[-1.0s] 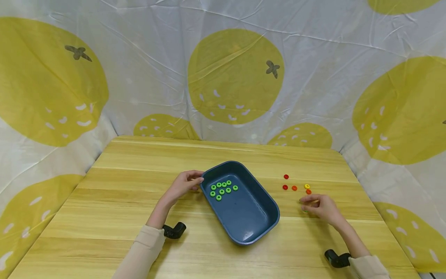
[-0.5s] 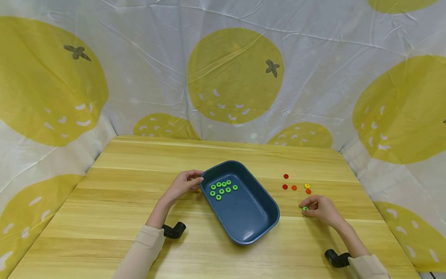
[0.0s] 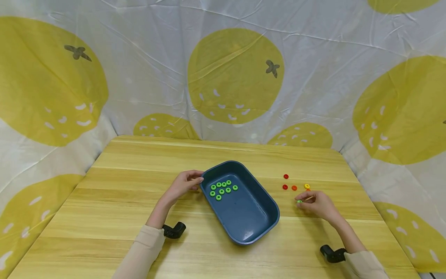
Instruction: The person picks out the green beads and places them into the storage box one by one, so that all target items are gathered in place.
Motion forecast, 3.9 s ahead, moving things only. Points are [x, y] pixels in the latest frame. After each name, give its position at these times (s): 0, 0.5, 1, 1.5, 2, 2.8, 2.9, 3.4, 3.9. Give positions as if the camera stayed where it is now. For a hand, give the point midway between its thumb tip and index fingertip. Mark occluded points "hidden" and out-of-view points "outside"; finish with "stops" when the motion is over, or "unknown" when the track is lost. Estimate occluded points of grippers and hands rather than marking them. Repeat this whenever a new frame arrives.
green ring-shaped bead: [299, 202] [287, 190] [274, 176] [257, 169] [239, 171] [224, 192] [224, 193] [225, 194] hidden
right hand: [293, 204] [281, 191] [268, 177] [250, 171] [232, 172] [217, 194] stops

